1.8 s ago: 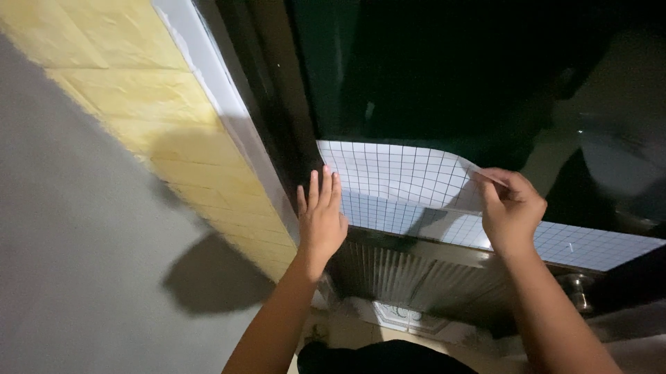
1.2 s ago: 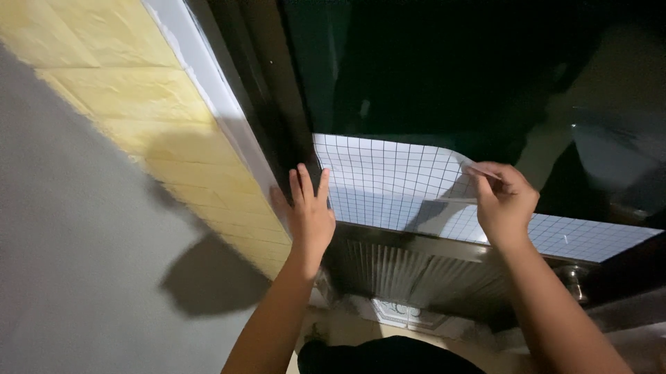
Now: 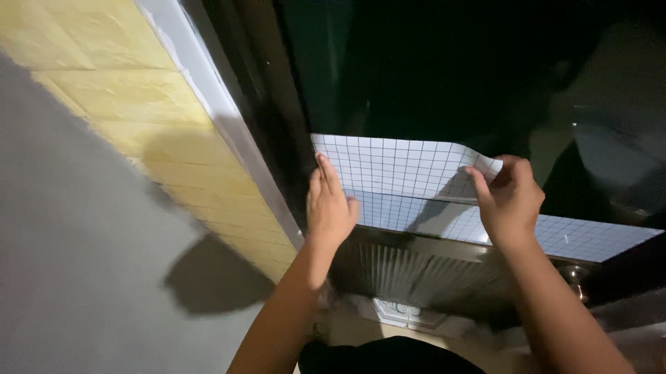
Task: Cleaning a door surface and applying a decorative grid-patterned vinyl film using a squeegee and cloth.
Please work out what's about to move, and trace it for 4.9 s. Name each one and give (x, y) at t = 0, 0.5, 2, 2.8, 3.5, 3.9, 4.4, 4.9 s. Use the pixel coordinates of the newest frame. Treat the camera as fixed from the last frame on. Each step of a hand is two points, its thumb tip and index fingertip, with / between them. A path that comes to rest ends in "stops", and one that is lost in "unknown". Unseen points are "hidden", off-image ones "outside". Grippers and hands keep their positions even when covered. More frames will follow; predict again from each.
left hand: (347, 199)/(323, 155) (320, 189)/(319, 165) (311, 201)/(339, 180) (313, 203)/(341, 180) (311, 200)/(340, 183) (312, 193)/(342, 182) (318, 190)/(342, 183) (317, 192)/(331, 176)
right hand: (468, 171)/(498, 164) (468, 169)/(496, 177) (444, 223)/(430, 184) (483, 211)/(456, 189) (485, 214)/(460, 192) stops

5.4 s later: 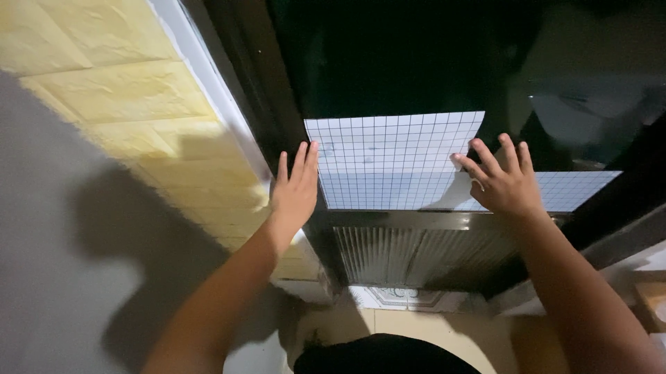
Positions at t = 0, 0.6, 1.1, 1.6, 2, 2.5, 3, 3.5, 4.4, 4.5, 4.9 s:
left hand: (310, 175)/(318, 152) (339, 156)/(325, 128) (340, 180)/(338, 157) (361, 195)/(350, 164) (371, 185)/(353, 144) (369, 197)/(344, 159) (360, 188)/(332, 154) (383, 170)/(375, 131) (391, 138)/(398, 132) (370, 125)/(380, 123) (346, 130)/(355, 125)
right hand: (472, 177)/(453, 155) (430, 154)/(422, 137) (467, 151)/(452, 137) (458, 162)/(443, 148) (476, 145)/(459, 129) (459, 173)/(447, 158) (463, 161)/(451, 147) (496, 132)/(472, 122) (503, 143)/(470, 141) (502, 139)/(472, 140) (497, 119)/(460, 122)

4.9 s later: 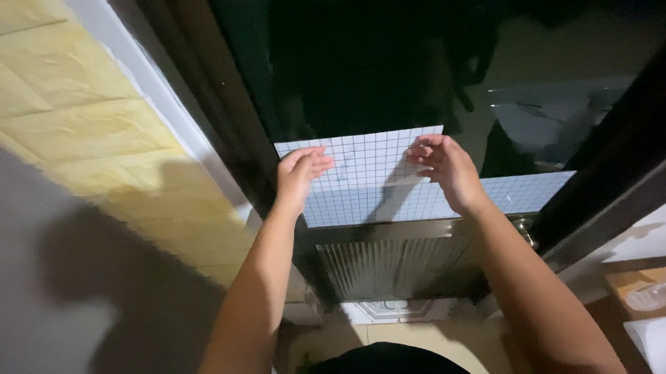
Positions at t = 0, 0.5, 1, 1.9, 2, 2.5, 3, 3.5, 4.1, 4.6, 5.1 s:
grid-patterned vinyl film piece: (362, 161) (362, 161) (364, 162) (361, 163) (356, 166) (372, 254) (446, 320) (645, 373) outside outside (643, 356)
clear spray bottle with white trigger: (648, 296) (648, 296) (648, 296) (648, 296) (648, 296) (648, 296) (648, 296) (648, 296) (648, 296) outside outside
left hand: (314, 153)/(323, 147) (301, 174)/(278, 150) (325, 194)/(290, 163) (340, 197)/(312, 178) (338, 197)/(311, 178) (309, 231)/(312, 227) (377, 292)/(372, 267) (553, 335)/(535, 292) outside outside (656, 288)/(625, 278)
right hand: (451, 134)/(421, 138) (446, 144)/(432, 142) (444, 158)/(438, 143) (410, 166)/(433, 155) (410, 168)/(424, 166) (430, 276)/(430, 261) (531, 340)/(535, 337) outside outside outside outside

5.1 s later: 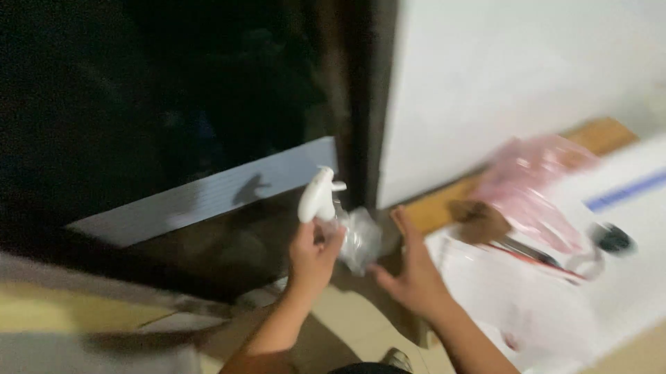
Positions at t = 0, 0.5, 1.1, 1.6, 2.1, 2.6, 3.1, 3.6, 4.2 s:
clear spray bottle with white trigger: (338, 220) (142, 303) (94, 328) (127, 317) (175, 315) (354, 265) (465, 191) (450, 185) (445, 194)
left hand: (341, 230)/(327, 228) (135, 311)/(144, 294) (56, 336)/(69, 323) (57, 338)/(70, 324) (103, 318)/(118, 307) (230, 281)/(237, 274) (381, 273)/(383, 268) (339, 275)/(340, 272) (431, 272)/(428, 267)
right hand: (373, 270)/(398, 213) (148, 295)/(156, 261) (98, 322)/(104, 304) (123, 314)/(136, 283) (161, 309)/(181, 269) (350, 253)/(372, 241) (464, 174)/(496, 164) (446, 174)/(462, 171) (557, 304)/(597, 308)

